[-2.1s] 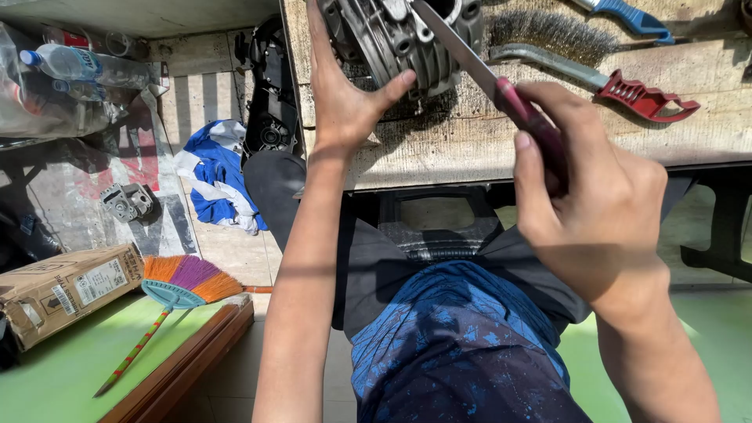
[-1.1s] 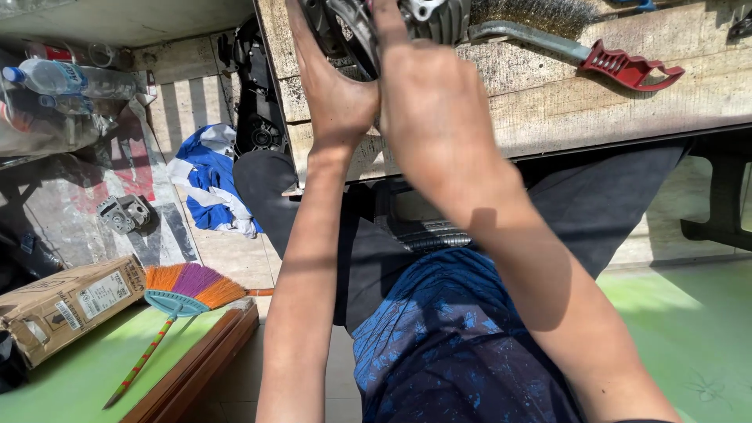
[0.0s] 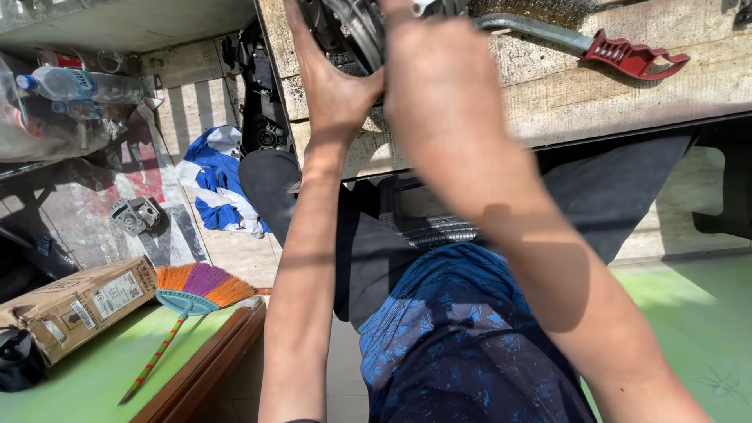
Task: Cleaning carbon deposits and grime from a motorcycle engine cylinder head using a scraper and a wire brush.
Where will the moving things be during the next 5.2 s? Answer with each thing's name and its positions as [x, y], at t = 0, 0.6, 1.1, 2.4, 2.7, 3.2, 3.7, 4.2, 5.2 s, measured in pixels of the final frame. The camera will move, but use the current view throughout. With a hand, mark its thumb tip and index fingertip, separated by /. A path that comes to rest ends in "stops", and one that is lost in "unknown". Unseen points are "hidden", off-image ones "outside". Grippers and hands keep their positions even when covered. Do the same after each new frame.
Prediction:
grey metal cylinder head: [358, 26] [371, 30] [383, 56] [363, 91] [365, 75] [368, 68] [373, 72] [363, 83] [360, 76]
knife with dark red handle: [439, 28] [528, 13] outside [445, 122] [470, 98] [454, 95] [433, 88] [398, 78] [392, 14]
left hand: [406, 59]/outside [394, 51]/outside [396, 107]/[302, 3] [355, 92]/[299, 6] [355, 56]/outside [348, 37]/outside [358, 48]/outside [348, 65]/[294, 15] [326, 42]/outside
right hand: [422, 60]/outside [533, 65]/outside [606, 35]/[609, 4] [497, 152]/[473, 113] [524, 116]/[488, 84] [493, 118]/[487, 67] [462, 132]/[460, 67] [421, 138]/[429, 71] [413, 18]/[444, 16]

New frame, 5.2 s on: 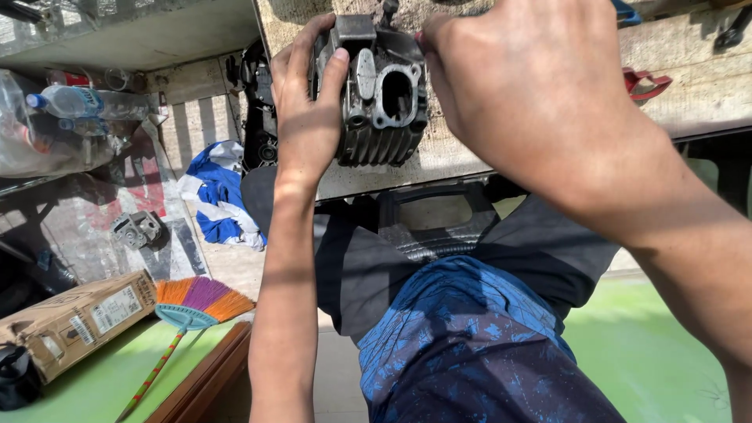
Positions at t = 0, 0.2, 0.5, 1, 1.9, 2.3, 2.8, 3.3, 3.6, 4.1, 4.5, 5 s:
knife with dark red handle: [411, 38] [460, 22] [520, 74] [513, 32] [473, 26] [500, 11] [512, 20] [478, 84] [491, 86] [460, 61] [451, 69] [442, 78]
left hand: [343, 59]/[331, 19] [350, 58]/[342, 19] [364, 54]/[372, 23] [374, 48]/[379, 16] [376, 51]/[386, 21] [376, 57]/[388, 26] [364, 57]/[373, 21] [361, 55]/[367, 17] [362, 53]/[367, 17] [363, 60]/[363, 22] [359, 57]/[361, 20] [361, 54]/[364, 20]
right hand: [431, 42]/[459, 41] [498, 14]/outside [549, 99]/[536, 64] [575, 24]/[529, 12] [504, 17]/[513, 9] [536, 2]/[552, 7] [529, 8]/outside [508, 95]/[508, 62] [509, 101]/[526, 64] [495, 76]/[501, 39] [492, 89]/[507, 66] [499, 107]/[474, 64]

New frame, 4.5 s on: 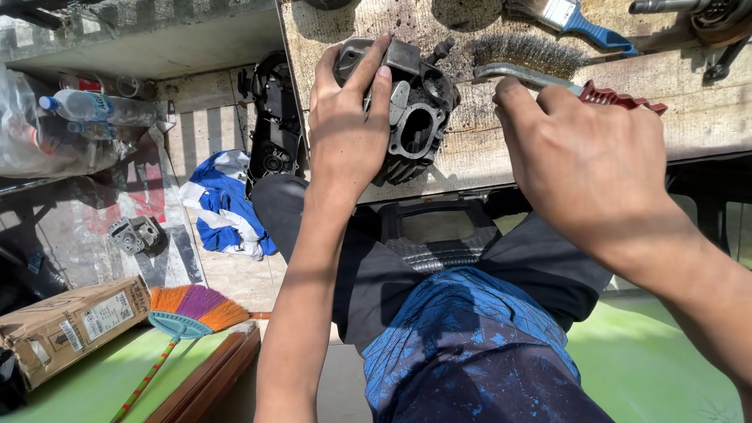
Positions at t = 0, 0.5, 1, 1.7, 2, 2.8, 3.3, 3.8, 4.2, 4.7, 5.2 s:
grey metal cylinder head: [403, 110] [403, 107] [399, 111] [403, 113] [404, 112] [407, 105] [396, 102] [410, 95] [407, 94] [408, 97] [405, 100]
knife with dark red handle: [470, 84] [460, 92] [487, 84] [490, 64] [495, 69] [497, 75] [475, 78] [450, 69] [466, 68] [451, 73] [451, 73]
left hand: [383, 70]/[385, 36] [385, 67]/[388, 35] [378, 69]/[381, 37] [385, 79]/[391, 41] [386, 72]/[394, 39] [390, 56]/[392, 33] [371, 51]/[378, 25] [394, 41]/[396, 18] [392, 40]/[396, 18] [388, 41]/[391, 22] [384, 49]/[386, 25]
right hand: [510, 104]/[524, 84] [513, 121]/[491, 81] [510, 105]/[521, 75] [548, 55]/[547, 52] [524, 58]/[556, 58] [519, 53]/[536, 49] [493, 107]/[451, 59] [504, 113]/[468, 69] [519, 108]/[487, 69] [492, 113]/[466, 77] [502, 107]/[469, 73]

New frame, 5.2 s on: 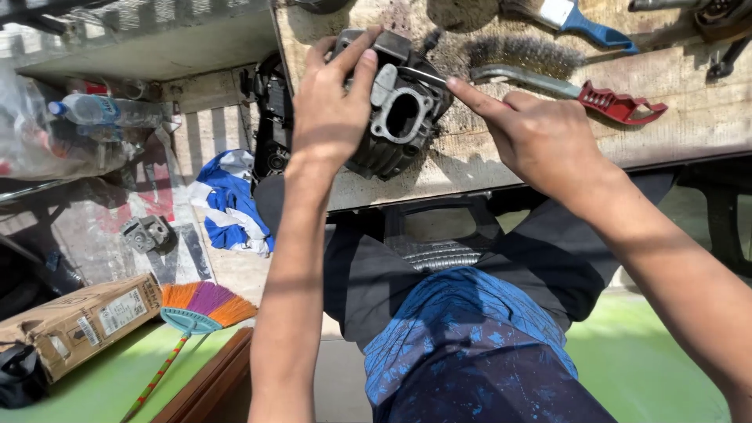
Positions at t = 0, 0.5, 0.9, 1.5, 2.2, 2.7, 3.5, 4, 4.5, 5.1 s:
grey metal cylinder head: [394, 106] [394, 105] [379, 113] [369, 108] [366, 128] [391, 101] [402, 60] [397, 85] [370, 95] [365, 87]
knife with dark red handle: [437, 79] [440, 81] [488, 147] [473, 131] [399, 167] [414, 168] [441, 85] [443, 153] [480, 152] [504, 122]
left hand: [371, 57]/[373, 32] [373, 57]/[379, 32] [345, 75]/[349, 45] [319, 74]/[316, 47] [328, 116]/[285, 92] [339, 86]/[318, 53] [392, 92]/[387, 77] [411, 111]/[384, 97] [385, 76]/[347, 40] [351, 151]/[337, 24]
right hand: [489, 111]/[454, 79] [505, 106]/[471, 69] [499, 157]/[496, 159] [484, 135]/[482, 131] [409, 167]/[418, 149] [427, 168]/[437, 144] [435, 106]/[458, 59] [431, 147]/[438, 130] [476, 156]/[463, 140] [529, 123]/[538, 92]

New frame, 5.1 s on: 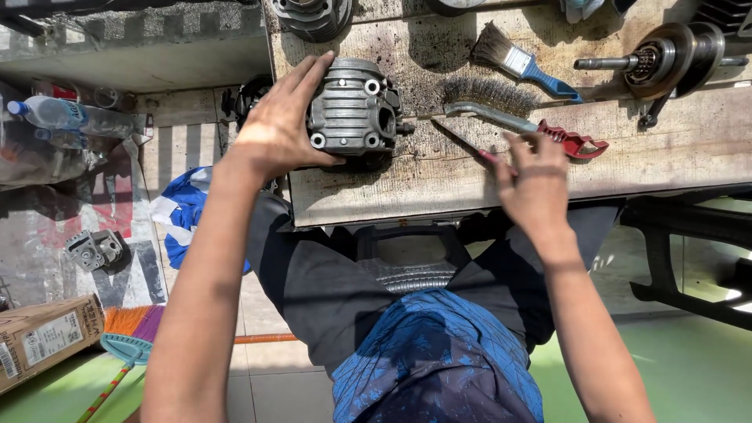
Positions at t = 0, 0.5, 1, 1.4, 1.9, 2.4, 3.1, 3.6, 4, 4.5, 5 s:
grey metal cylinder head: [353, 110] [356, 101] [356, 110] [360, 105] [361, 100] [361, 98] [357, 92] [361, 87] [360, 90] stops
knife with dark red handle: [479, 153] [494, 142] stops
blue-handled paintbrush: [524, 66] [524, 66] [519, 80] [529, 69] [428, 108] [431, 140] [411, 154] [409, 147] [385, 167] [433, 177] [435, 158]
left hand: [334, 169]/[331, 51] [377, 130]/[335, 47] [353, 144]/[348, 52] [360, 131]/[338, 46] [356, 118]/[343, 42] [346, 110]/[339, 34] [338, 91]/[326, 31] [341, 76]/[324, 42] unknown
right hand: [499, 158]/[507, 131] [574, 124]/[591, 97] [555, 111]/[574, 98] [579, 116]/[581, 81] [474, 153]/[464, 122] [476, 178]/[460, 142] [457, 179]/[449, 159] [454, 189]/[449, 160] [409, 217]/[413, 186] [469, 228]/[466, 201] [475, 203]/[470, 180]

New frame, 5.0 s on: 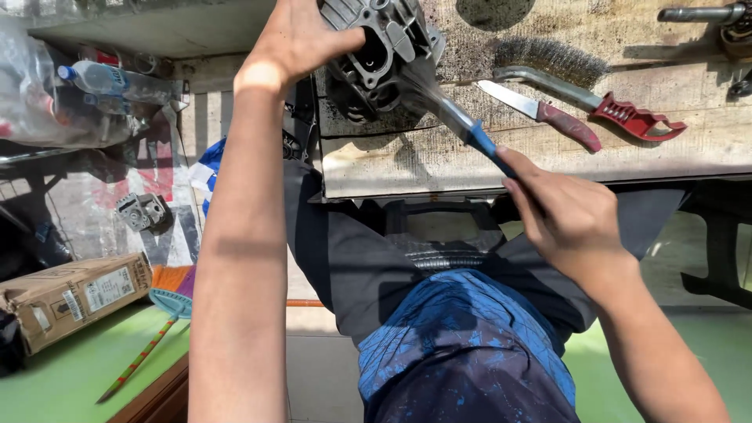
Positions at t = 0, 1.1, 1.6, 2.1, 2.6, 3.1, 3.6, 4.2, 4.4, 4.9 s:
knife with dark red handle: [539, 110] [534, 111] [474, 156] [453, 154] [423, 111] [438, 123] [453, 126] [419, 102] [413, 121] [417, 103]
blue-handled paintbrush: [464, 125] [616, 60] stops
left hand: [356, 44]/outside [351, 42]/outside [338, 7]/outside [334, 12]/outside [337, 25]/outside [332, 42]/outside [342, 33]/outside stops
right hand: [509, 179]/[504, 151] [552, 132]/[571, 114] [478, 177]/[480, 156] [456, 176]/[460, 143] [455, 187]/[438, 118] [468, 173]/[448, 124] [484, 176]/[460, 122] [458, 169]/[444, 109] [452, 170]/[441, 115] [459, 156]/[446, 101]

